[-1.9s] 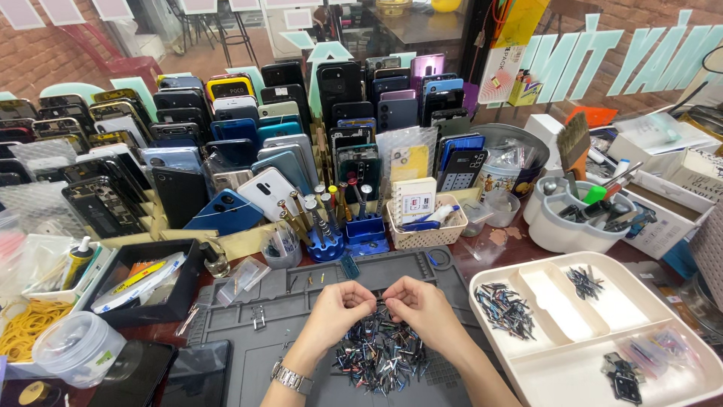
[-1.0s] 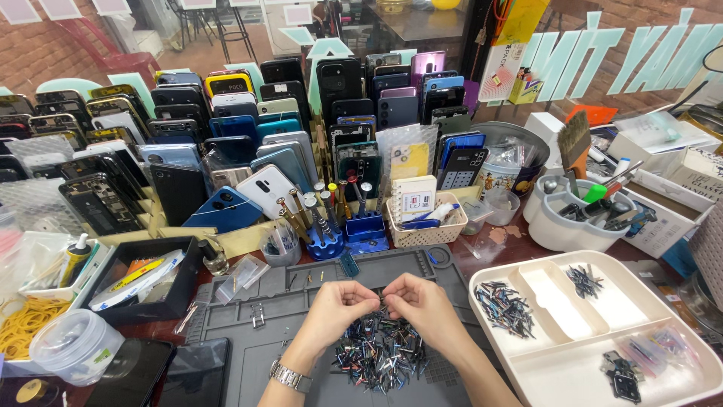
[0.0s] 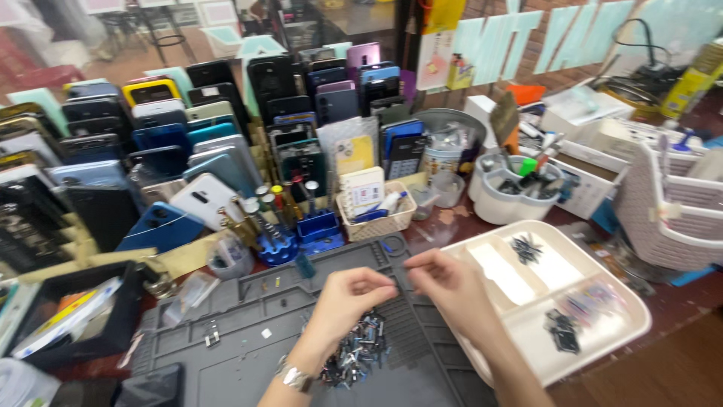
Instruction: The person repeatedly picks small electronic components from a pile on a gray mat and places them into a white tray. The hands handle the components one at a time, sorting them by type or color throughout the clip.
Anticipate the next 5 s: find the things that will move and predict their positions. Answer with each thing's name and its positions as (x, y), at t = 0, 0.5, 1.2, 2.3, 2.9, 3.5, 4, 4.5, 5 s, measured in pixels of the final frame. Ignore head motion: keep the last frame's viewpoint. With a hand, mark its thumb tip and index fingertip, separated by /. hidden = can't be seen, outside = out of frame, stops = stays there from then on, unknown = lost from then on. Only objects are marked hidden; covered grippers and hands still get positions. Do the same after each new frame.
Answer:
small dark phone button: (403, 267) (469, 282) hidden hidden hidden hidden hidden hidden hidden
small dark phone button: hidden hidden (332, 308) (332, 295) (332, 292) (332, 290) stops
left hand: (391, 290)/(393, 286) (459, 292)/(455, 285) (323, 316)/(319, 310) (325, 297)/(327, 297) (323, 297)/(328, 297) (326, 293)/(330, 293) (328, 291)/(332, 292) (330, 292)/(335, 289) (330, 298)/(333, 290)
right hand: (413, 274)/(407, 268) (472, 282)/(474, 275) (347, 315)/(343, 305) (337, 297)/(336, 297) (340, 289)/(341, 287) (336, 287)/(333, 287) (336, 287)/(335, 288) (341, 284)/(337, 287) (347, 283)/(342, 285)

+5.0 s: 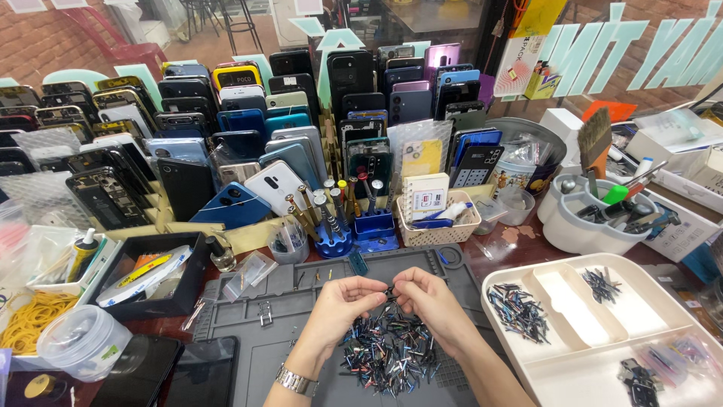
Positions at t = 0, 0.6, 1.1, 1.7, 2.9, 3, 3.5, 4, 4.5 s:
small dark phone button: (390, 291) (468, 288) (544, 285) (557, 287) (575, 265) (543, 270) hidden hidden hidden
left hand: (382, 298)/(385, 290) (462, 291)/(465, 287) (536, 291)/(541, 293) (549, 276)/(558, 277) (564, 271)/(571, 268) (535, 274)/(538, 270) (395, 291)/(394, 297) (363, 284)/(365, 291) (357, 293)/(363, 296)
right hand: (400, 285)/(393, 287) (503, 289)/(502, 292) (558, 290)/(549, 277) (579, 290)/(571, 293) (582, 272)/(584, 269) (550, 280)/(555, 274) (417, 324)/(416, 317) (370, 348)/(374, 335) (372, 337)/(376, 330)

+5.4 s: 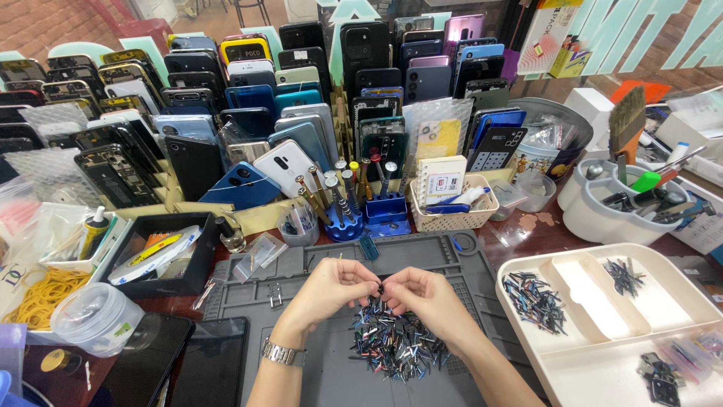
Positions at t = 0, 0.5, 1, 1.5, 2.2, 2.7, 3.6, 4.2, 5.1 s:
small dark phone button: (381, 286) (383, 283) (401, 277) (542, 278) hidden hidden hidden hidden hidden
left hand: (375, 286)/(377, 286) (375, 284)/(379, 283) (396, 277)/(397, 278) (541, 275)/(537, 274) (495, 272)/(490, 268) (377, 336)/(371, 318) (382, 302)/(376, 303) (375, 317)/(363, 298) (377, 292)/(372, 290)
right hand: (391, 286)/(385, 291) (389, 287)/(389, 292) (402, 284)/(405, 283) (545, 286)/(546, 285) (510, 287)/(509, 273) (394, 346)/(399, 328) (384, 292)/(389, 295) (382, 312)/(380, 296) (384, 299)/(389, 291)

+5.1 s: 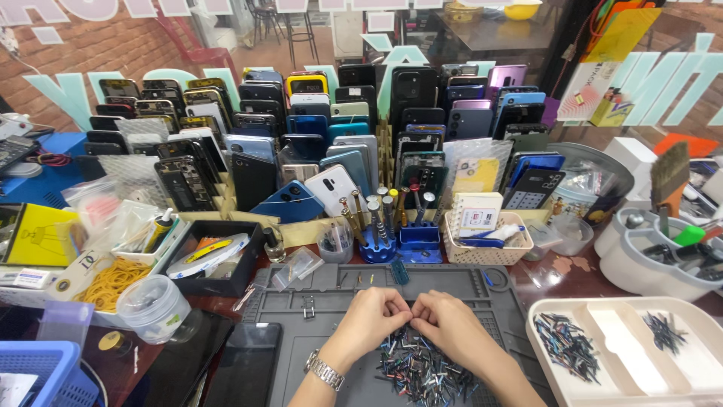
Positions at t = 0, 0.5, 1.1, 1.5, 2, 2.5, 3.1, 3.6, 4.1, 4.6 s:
small silver phone button: hidden (416, 315) (417, 305) (418, 300) (417, 306) (416, 300) (570, 321) (610, 327) (719, 406) (692, 389)
left hand: (408, 317)/(403, 314) (408, 316)/(406, 315) (409, 312)/(405, 314) (409, 303)/(408, 296) (411, 300)/(411, 304) (411, 300)/(412, 302) (565, 320)/(562, 320) (615, 318)/(604, 314) outside/(705, 397) (692, 392)/(684, 385)
right hand: (414, 324)/(420, 317) (421, 321)/(421, 316) (422, 310)/(418, 307) (421, 305)/(421, 308) (423, 309)/(418, 306) (423, 304)/(419, 309) (576, 330)/(577, 336) (610, 342)/(604, 331) outside (692, 400)/(696, 397)

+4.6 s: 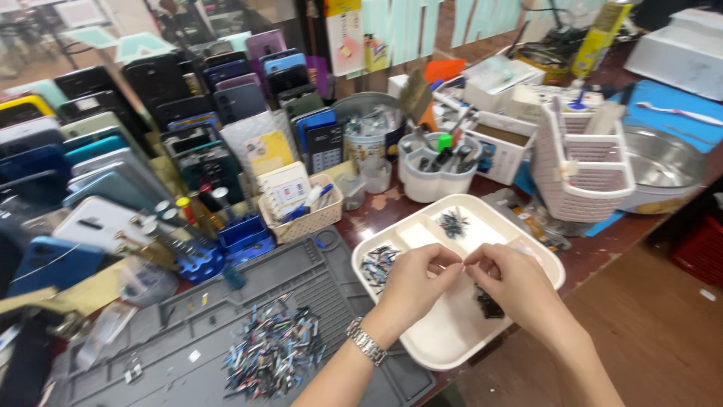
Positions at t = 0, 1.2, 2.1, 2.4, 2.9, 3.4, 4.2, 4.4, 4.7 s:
thin dark phone button strip: hidden hidden hidden hidden (255, 316) (271, 299) (280, 296) (280, 298) (278, 290)
left hand: (459, 268)/(457, 264) (244, 315)/(246, 317) (258, 319)/(250, 321) (256, 319)/(253, 320) (249, 327)/(245, 317) (255, 308)/(255, 301) (269, 313)/(261, 311) (270, 313)/(263, 315) (271, 298)/(272, 300)
right hand: (467, 272)/(471, 268) (271, 338)/(271, 325) (276, 321)/(282, 314) (268, 316)/(265, 307) (264, 314)/(269, 308) (279, 284)/(281, 283) (294, 288)/(295, 283) (294, 292)/(295, 284) (285, 293)/(283, 285)

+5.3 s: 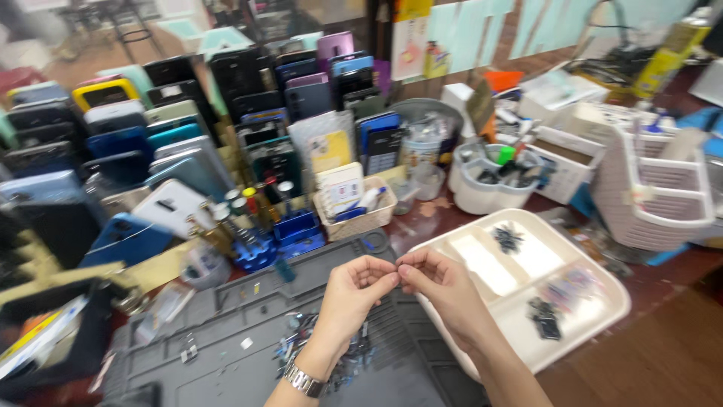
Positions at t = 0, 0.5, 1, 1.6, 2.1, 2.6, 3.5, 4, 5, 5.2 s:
thin dark phone button strip: (398, 269) (516, 232) (510, 229) hidden hidden hidden hidden hidden hidden hidden
left hand: (397, 277)/(397, 274) (513, 237)/(510, 233) (503, 228)/(502, 224) (410, 254)/(405, 250) (316, 321)/(315, 311) (317, 335)/(312, 327) (278, 315)/(278, 312) (292, 361)/(284, 349) (297, 352)/(293, 347) (296, 336)/(297, 339)
right hand: (402, 270)/(396, 266) (520, 236)/(518, 232) (516, 235)/(518, 229) (426, 256)/(429, 247) (353, 320)/(350, 307) (338, 333)/(341, 325) (309, 375)/(295, 370) (336, 377)/(325, 374) (316, 347)/(320, 340) (322, 315)/(322, 314)

